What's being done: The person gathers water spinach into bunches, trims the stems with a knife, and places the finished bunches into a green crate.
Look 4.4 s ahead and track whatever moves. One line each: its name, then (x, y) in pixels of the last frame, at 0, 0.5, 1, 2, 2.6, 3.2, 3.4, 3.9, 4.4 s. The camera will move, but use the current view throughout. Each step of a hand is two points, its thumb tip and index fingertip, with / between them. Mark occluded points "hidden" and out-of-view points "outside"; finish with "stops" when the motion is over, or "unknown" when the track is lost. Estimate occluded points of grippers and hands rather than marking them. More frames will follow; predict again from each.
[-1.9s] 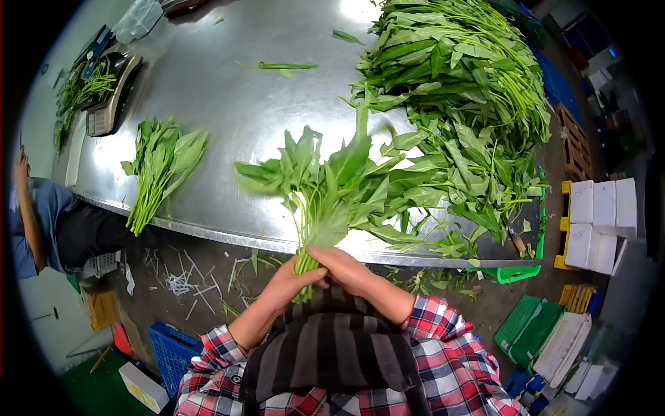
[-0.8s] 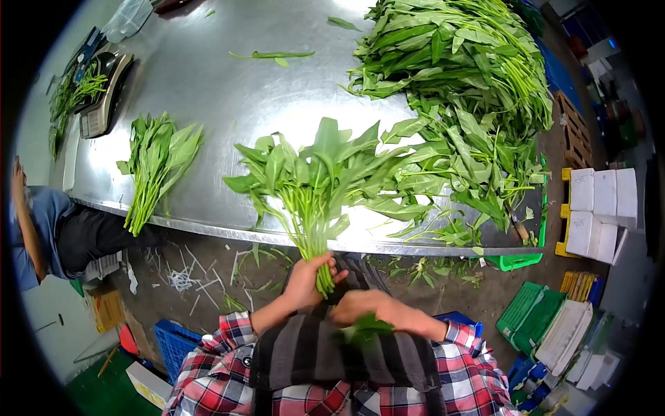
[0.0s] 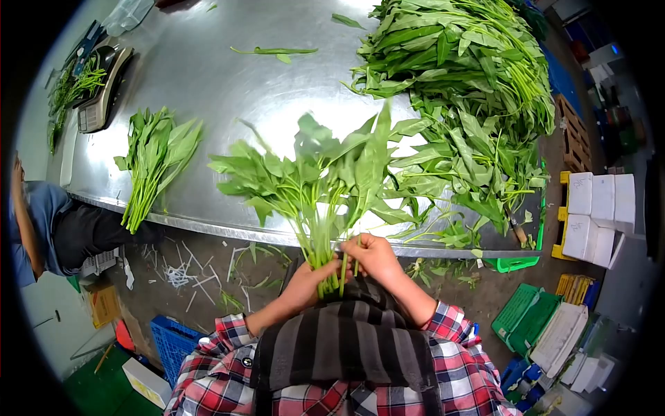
small bunch of water spinach: (315, 198) (321, 200) (326, 194) (291, 210) (317, 207) (325, 197) (322, 195) (356, 169) (243, 141)
left hand: (335, 263)/(340, 257) (337, 267)/(345, 257) (337, 257)/(341, 261) (332, 281)/(333, 277) (345, 289)/(346, 282) (313, 294)/(317, 289) (315, 289)/(315, 285) (275, 260)/(262, 232) (297, 267)/(290, 224)
right hand: (344, 245)/(349, 254) (339, 254)/(341, 255) (325, 308)/(323, 306) (332, 300)/(325, 292) (311, 270)/(306, 257) (332, 240)/(323, 239) (331, 238)/(321, 239) (338, 222)/(336, 220) (257, 230)/(257, 204)

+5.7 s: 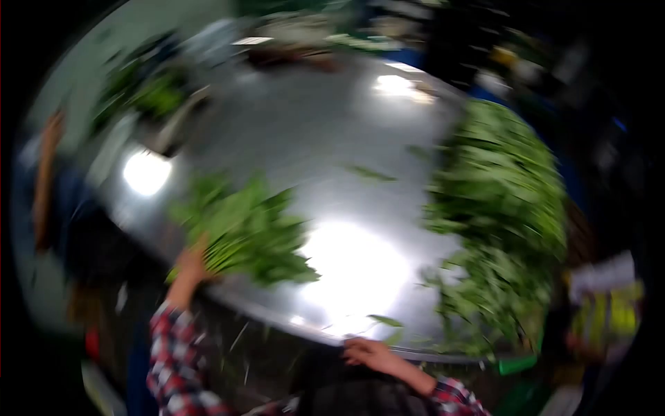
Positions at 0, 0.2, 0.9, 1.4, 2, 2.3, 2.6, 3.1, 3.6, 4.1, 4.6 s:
small bunch of water spinach: (247, 237) (241, 232) (230, 214) (224, 218) stops
thick bunch of water spinach: hidden hidden (493, 208) (493, 208) (487, 233) (487, 236) (486, 235) (467, 246) (435, 297) (418, 300) (424, 289)
left hand: (218, 279)/(203, 232) (201, 264)/(197, 223) (250, 251)/(232, 227) (535, 275)/(526, 259) (524, 251)/(523, 247) (525, 252)/(521, 244) (527, 252)/(522, 241) (502, 264)/(496, 256) (477, 332)/(480, 302) (449, 338)/(461, 315) (459, 323)/(466, 319)
right hand: (348, 351)/(344, 346) (347, 348)/(341, 344) (542, 246)/(559, 225) (551, 225)/(555, 213) (541, 188)/(550, 162) (549, 188)/(552, 178) (541, 222)/(547, 207) (540, 265)/(540, 252) (544, 178)/(547, 166) (521, 259)/(515, 258) (472, 333)/(480, 296)

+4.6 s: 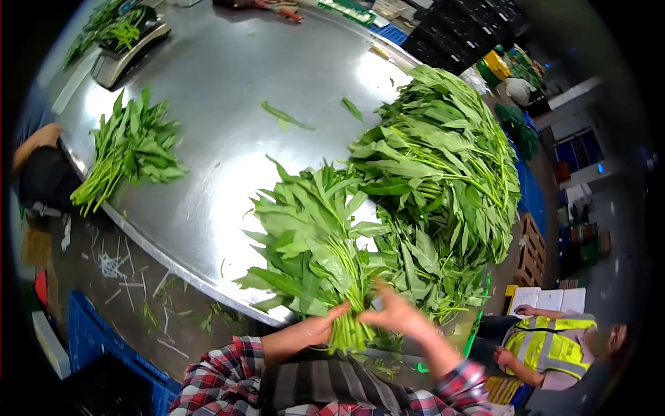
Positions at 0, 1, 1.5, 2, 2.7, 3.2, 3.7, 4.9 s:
thick bunch of water spinach: (320, 255) (307, 209) (360, 361) (339, 256) (343, 268) (318, 235) (317, 255) (371, 267)
wooden-handled knife: (442, 336) (442, 336) (442, 336) (442, 335) (430, 300) (482, 328) (420, 302) hidden
pile of loose leaf trimmings: (421, 272) (421, 272) (421, 272) (421, 272) (453, 295) (484, 319) stops
left hand: (347, 303)/(363, 301) (291, 321)/(291, 299) (358, 405)/(359, 390) (402, 311)/(398, 278) (403, 319)/(399, 294) (374, 281)/(374, 266) (371, 280)/(365, 267) (425, 307)/(427, 288)
right hand: (358, 320)/(382, 277) (370, 256)/(359, 226) (428, 379)/(424, 365) (444, 348)/(450, 340) (431, 305)/(434, 304) (477, 341)/(471, 340) (421, 317)/(425, 307) (424, 346)/(448, 305)

